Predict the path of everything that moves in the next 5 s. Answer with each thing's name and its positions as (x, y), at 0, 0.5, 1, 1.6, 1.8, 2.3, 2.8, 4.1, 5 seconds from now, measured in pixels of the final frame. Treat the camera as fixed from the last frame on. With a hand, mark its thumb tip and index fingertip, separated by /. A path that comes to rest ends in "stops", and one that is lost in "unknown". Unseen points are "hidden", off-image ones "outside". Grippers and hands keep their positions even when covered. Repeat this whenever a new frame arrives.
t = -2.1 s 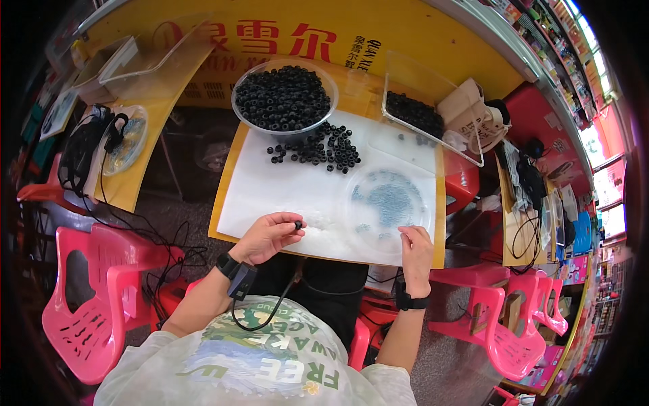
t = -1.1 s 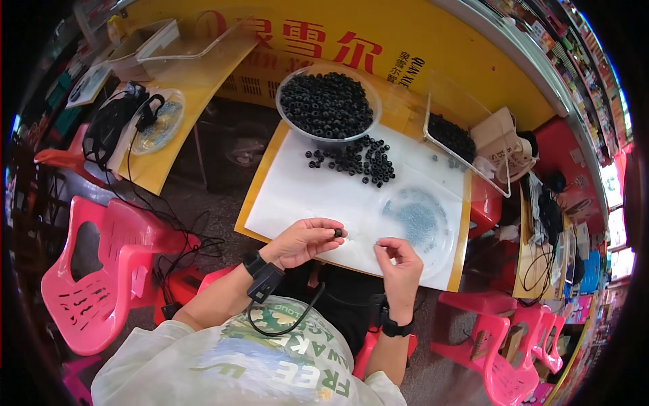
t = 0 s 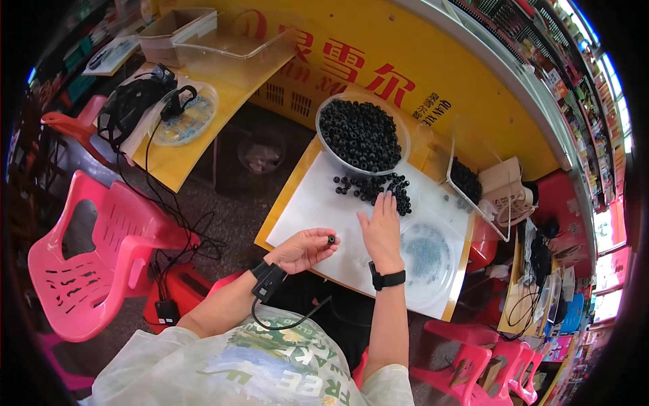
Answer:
small black bead: (332, 240) (332, 244) (334, 240) (351, 241) (353, 244) (351, 247) (347, 259) hidden hidden
small black bead: hidden hidden (379, 204) (360, 247) (359, 248) (354, 249) (348, 261) hidden hidden
small black bead: hidden hidden hidden hidden hidden hidden hidden (371, 212) (343, 244)
left hand: (326, 239)/(332, 234) (325, 243)/(333, 238) (327, 240)/(335, 234) (343, 241)/(351, 235) (345, 243)/(351, 237) (345, 245)/(351, 240) (343, 254)/(343, 248) (327, 234)/(335, 229) (338, 244)/(342, 238)
right hand: (361, 216)/(381, 197) (374, 219)/(378, 210) (378, 210)/(381, 206) (363, 253)/(365, 246) (361, 254)/(364, 247) (355, 256)/(359, 251) (345, 267)/(348, 250) (372, 217)/(372, 212) (418, 283)/(420, 279)

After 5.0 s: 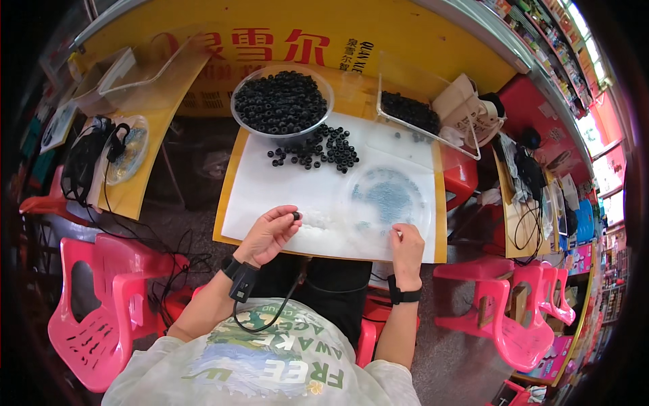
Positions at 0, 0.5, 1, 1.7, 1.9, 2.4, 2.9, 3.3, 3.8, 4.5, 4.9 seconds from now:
small black bead: (297, 215) (315, 226) (311, 230) (284, 207) (291, 204) (308, 208) (305, 210) (305, 213) (309, 229) hidden hidden
small black bead: hidden hidden hidden (330, 165) (332, 161) (321, 209) (308, 213) (307, 216) (310, 230) hidden hidden
left hand: (291, 216)/(295, 209) (307, 226)/(312, 220) (301, 230)/(308, 225) (276, 207)/(282, 202) (282, 204)/(288, 199) (297, 208)/(304, 202) (297, 210)/(302, 204) (298, 214)/(304, 207) (300, 227)/(305, 222) (298, 213)/(312, 216) (288, 212)/(305, 211)
right hand: (394, 232)/(396, 228) (321, 234)/(325, 228) (308, 231)/(313, 224) (330, 165)/(331, 162) (332, 170)/(333, 162) (326, 212)/(324, 203) (312, 218)/(314, 210) (308, 223)/(310, 214) (309, 238)/(305, 219) (348, 186)/(347, 173) (335, 167)/(333, 158)

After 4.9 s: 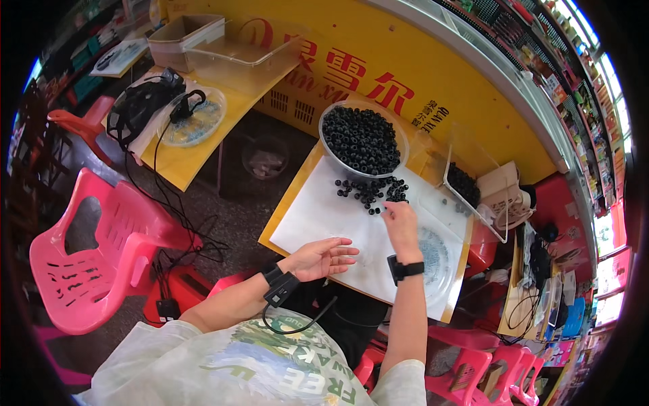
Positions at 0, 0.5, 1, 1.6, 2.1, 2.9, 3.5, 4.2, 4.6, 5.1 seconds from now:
small black bead: (385, 208) (350, 245) (345, 253) (351, 260) (370, 260) (341, 245) (333, 236) (355, 242) (352, 246) (346, 257)
small black bead: hidden hidden hidden hidden hidden hidden (372, 205) (361, 247) (354, 249) (346, 258)
left hand: (336, 238)/(350, 243) (342, 242)/(350, 239) (342, 249)/(345, 247) (346, 256)/(353, 255) (364, 259)/(371, 254) (334, 244)/(340, 239) (326, 236)/(332, 232) (348, 242)/(353, 236) (346, 244)/(350, 240) (341, 254)/(348, 244)
right hand: (386, 212)/(386, 203) (354, 248)/(355, 240) (423, 282)/(426, 278) (417, 279)/(421, 273) (386, 273)/(388, 267) (374, 221)/(375, 219) (375, 209)/(377, 205) (364, 252)/(367, 245) (357, 254)/(360, 249) (349, 266)/(352, 251)

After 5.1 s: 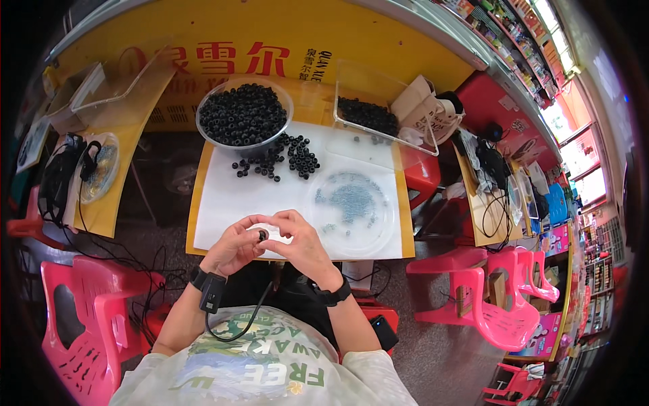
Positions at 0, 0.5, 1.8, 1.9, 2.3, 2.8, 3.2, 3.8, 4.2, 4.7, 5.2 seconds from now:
small black bead: hidden hidden (279, 185) (281, 198) (281, 237) (277, 233) (277, 234) (275, 234) (279, 230) (286, 231) (276, 243)
left hand: (256, 233)/(264, 221) (257, 233)/(272, 230) (261, 224)/(269, 221) (262, 217)/(269, 213) (274, 233)/(277, 228) (272, 234)/(273, 229) (271, 234)/(274, 229) (270, 234)/(272, 229) (273, 231)/(275, 226) (280, 232)/(283, 226) (270, 241)/(278, 236)
right hand: (267, 242)/(265, 226) (273, 243)/(268, 230) (284, 185)/(283, 170) (283, 202)/(283, 184) (285, 242)/(283, 227) (355, 238)/(355, 229) (378, 232)/(377, 222) (373, 217)/(374, 212) (372, 220)/(375, 217) (295, 235)/(297, 230) (274, 248)/(276, 233)

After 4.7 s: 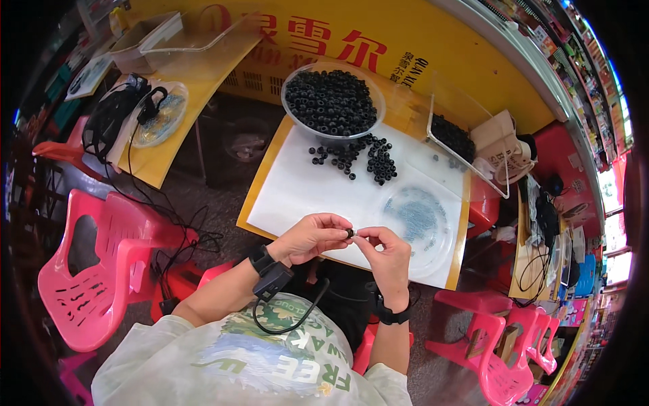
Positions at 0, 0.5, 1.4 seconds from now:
small black bead: (350, 232) (337, 242) (319, 215)
left hand: (344, 233)/(348, 226) (330, 237)/(340, 235) (311, 215)/(319, 210)
right hand: (360, 240)/(362, 235) (334, 247)/(339, 232) (364, 173)/(364, 165)

